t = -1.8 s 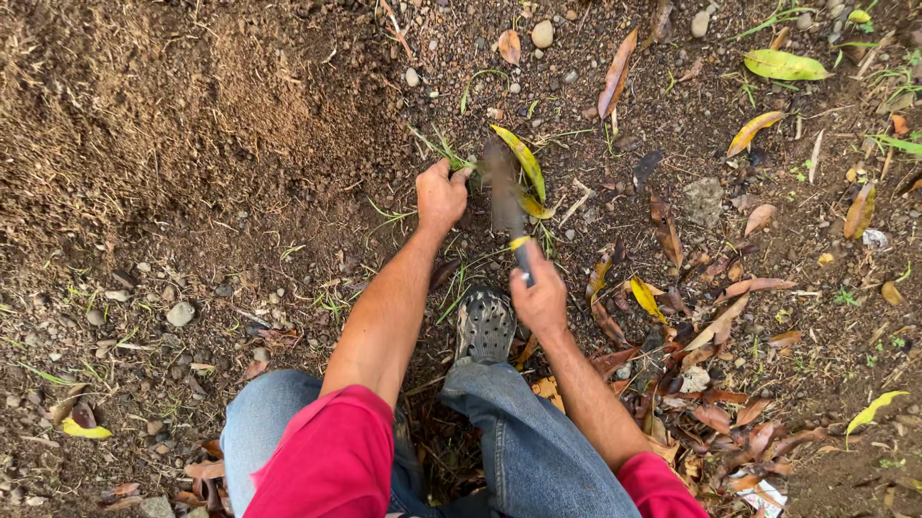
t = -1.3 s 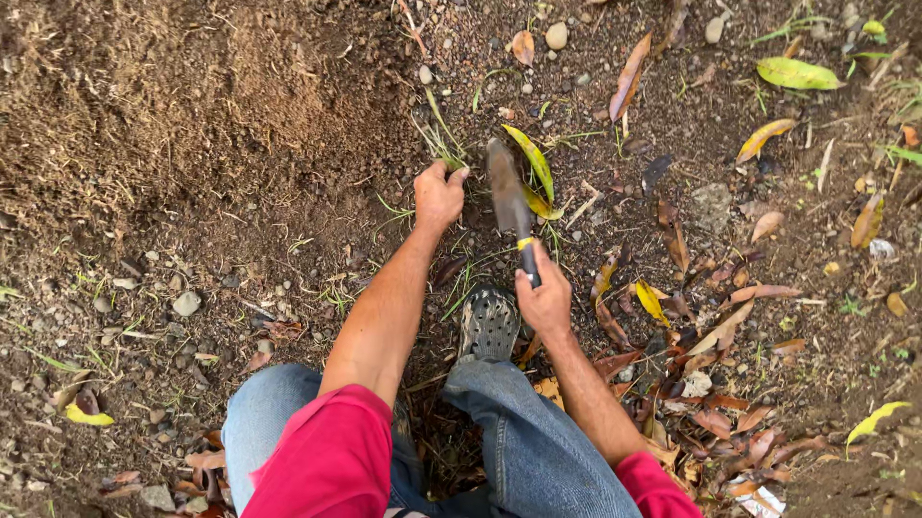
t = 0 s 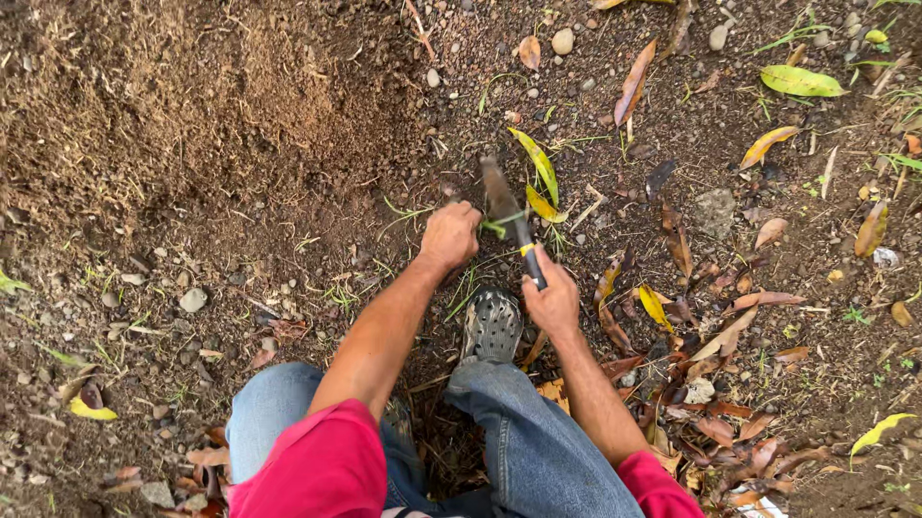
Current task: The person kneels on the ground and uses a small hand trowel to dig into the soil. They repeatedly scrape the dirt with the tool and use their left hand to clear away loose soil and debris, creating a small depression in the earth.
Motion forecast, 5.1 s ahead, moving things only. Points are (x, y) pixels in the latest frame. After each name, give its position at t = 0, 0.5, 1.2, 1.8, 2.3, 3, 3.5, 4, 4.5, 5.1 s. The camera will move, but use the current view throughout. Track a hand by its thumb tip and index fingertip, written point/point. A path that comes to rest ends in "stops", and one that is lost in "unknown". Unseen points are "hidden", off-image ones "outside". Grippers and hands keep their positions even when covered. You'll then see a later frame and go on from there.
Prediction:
hand trowel with black and yellow handle: (513, 220) (530, 205) (525, 201) (492, 216) (485, 225) (502, 227) (497, 217) (483, 207) (470, 178) (481, 140)
tuft of green grass: (490, 224) (451, 203) (442, 181) (417, 168) (503, 12) hidden hidden hidden hidden hidden
clump of soil with roots: hidden hidden hidden hidden hidden hidden hidden hidden (429, 119) (416, 96)
left hand: (470, 224)/(473, 221) (434, 218)/(432, 208) (423, 195)/(426, 193) (420, 192)/(409, 184) (444, 79)/(430, 55) (473, 223)/(469, 215) (478, 213)/(468, 218) (463, 184)/(416, 142) (463, 150)/(404, 98) (410, 123)/(410, 88)
right hand: (531, 276)/(547, 243) (535, 269)/(553, 236) (530, 264)/(549, 231) (510, 274)/(522, 238) (508, 280)/(515, 244) (519, 290)/(529, 252) (508, 270)/(511, 233) (492, 238)/(493, 198) (488, 237)/(491, 195) (506, 216)/(512, 176)

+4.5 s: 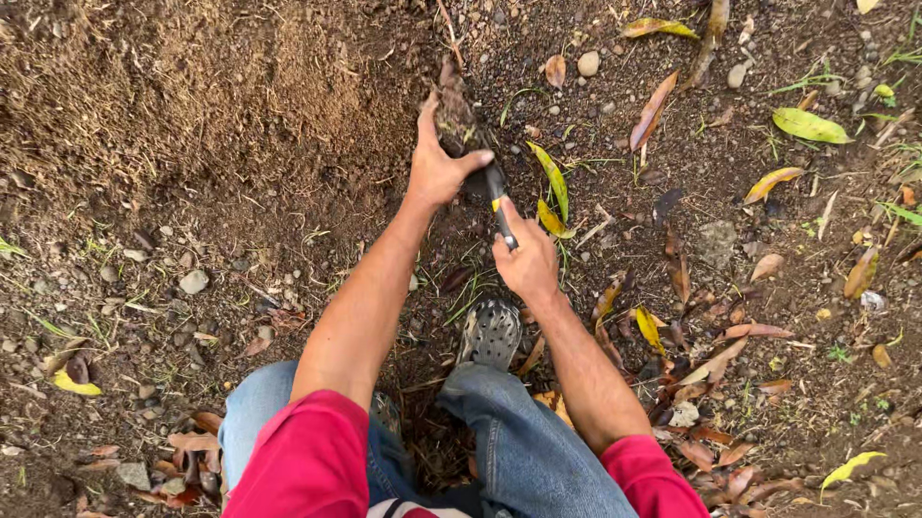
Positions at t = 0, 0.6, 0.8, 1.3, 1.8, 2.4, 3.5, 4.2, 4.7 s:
hand trowel with black and yellow handle: (490, 180) (507, 143) (505, 140) (518, 139) (533, 215) (534, 229) (473, 244) (473, 234) (467, 177)
clump of soil with roots: (455, 118) (445, 94) (435, 86) (448, 73) hidden hidden hidden hidden hidden
clump of brown soil: hidden hidden hidden hidden hidden hidden hidden (431, 179) (387, 127)
left hand: (486, 152)/(432, 95) (436, 120)/(440, 85) (430, 100)/(436, 83) (444, 81)/(447, 57) (427, 183)/(427, 172) (481, 221)/(470, 216) (460, 228)/(445, 234) (449, 173)/(413, 166) (399, 114)/(403, 143)
right hand: (501, 240)/(509, 198) (523, 221)/(535, 181) (524, 217)/(533, 177) (535, 221)/(546, 176) (541, 282)/(560, 236) (548, 283)/(552, 243) (484, 281)/(483, 245) (488, 278)/(485, 241) (501, 246)/(501, 208)

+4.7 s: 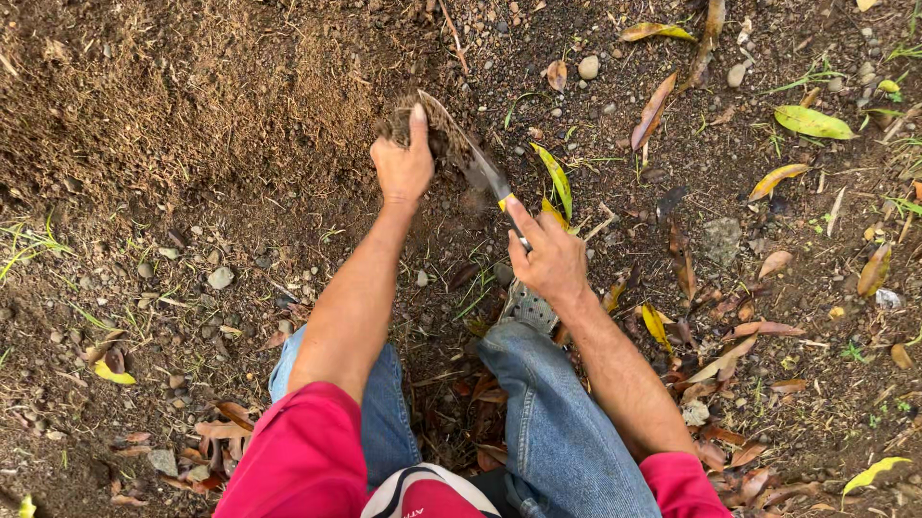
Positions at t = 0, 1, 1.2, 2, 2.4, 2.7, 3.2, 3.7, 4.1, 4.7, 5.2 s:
hand trowel with black and yellow handle: (483, 170) (483, 142) (482, 142) (465, 149) (421, 202) (401, 206) (390, 207) (404, 169) (431, 167) (530, 249) (532, 247)
clump of brown soil: (408, 124) (380, 102) (380, 99) (367, 118) hidden hidden hidden hidden hidden hidden hidden
left hand: (419, 112)/(423, 139) (385, 84)/(405, 100) (397, 95)/(404, 97) (388, 113)/(386, 105) (352, 170)/(342, 162) (374, 185)/(350, 170) (367, 184)/(362, 176) (368, 119)/(357, 120) (332, 122)/(317, 90) (524, 246)/(515, 257) (522, 235)/(514, 245)
right hand: (514, 236)/(514, 199) (517, 210)/(522, 173) (515, 207)/(520, 172) (501, 214)/(505, 178) (464, 248)/(454, 211) (435, 248)/(424, 210) (426, 244)/(414, 207) (450, 227)/(437, 187) (478, 232)/(470, 189) (550, 301)/(554, 269) (538, 297)/(542, 263)

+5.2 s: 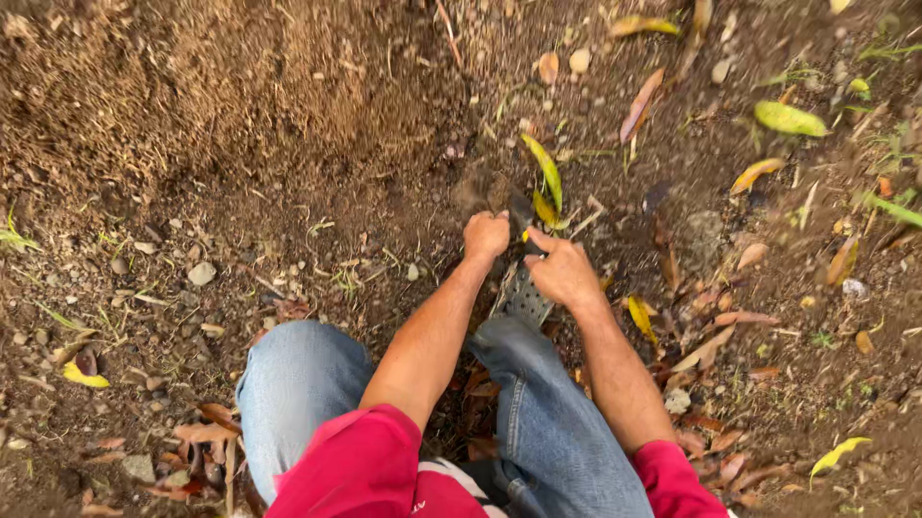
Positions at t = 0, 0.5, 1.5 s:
hand trowel with black and yellow handle: (520, 216) (506, 236) (496, 208)
left hand: (505, 212)/(496, 223) (487, 218)/(473, 223) (486, 161)/(437, 148)
right hand: (528, 264)/(530, 232) (511, 262)/(511, 231) (507, 252)/(507, 216)

